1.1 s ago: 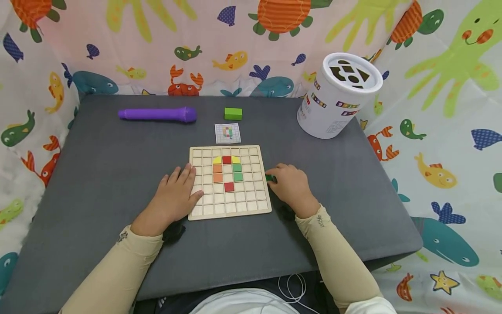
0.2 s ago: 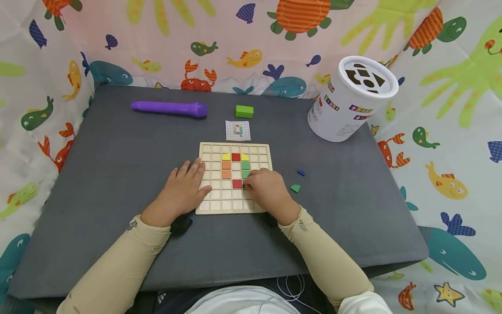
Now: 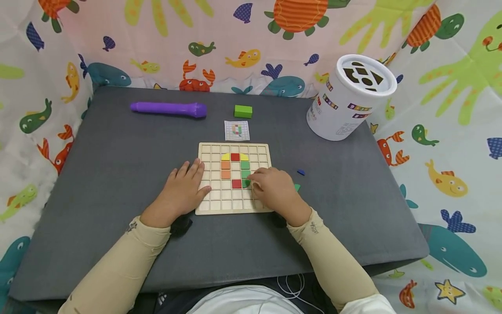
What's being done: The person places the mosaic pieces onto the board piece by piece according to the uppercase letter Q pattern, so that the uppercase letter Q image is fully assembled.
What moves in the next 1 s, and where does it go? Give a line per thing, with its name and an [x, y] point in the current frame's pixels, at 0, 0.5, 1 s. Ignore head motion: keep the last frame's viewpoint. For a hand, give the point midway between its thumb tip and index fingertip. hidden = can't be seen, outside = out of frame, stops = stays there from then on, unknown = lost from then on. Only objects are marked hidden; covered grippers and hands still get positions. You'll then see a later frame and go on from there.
right hand: [256, 182] [300, 191] [297, 195]

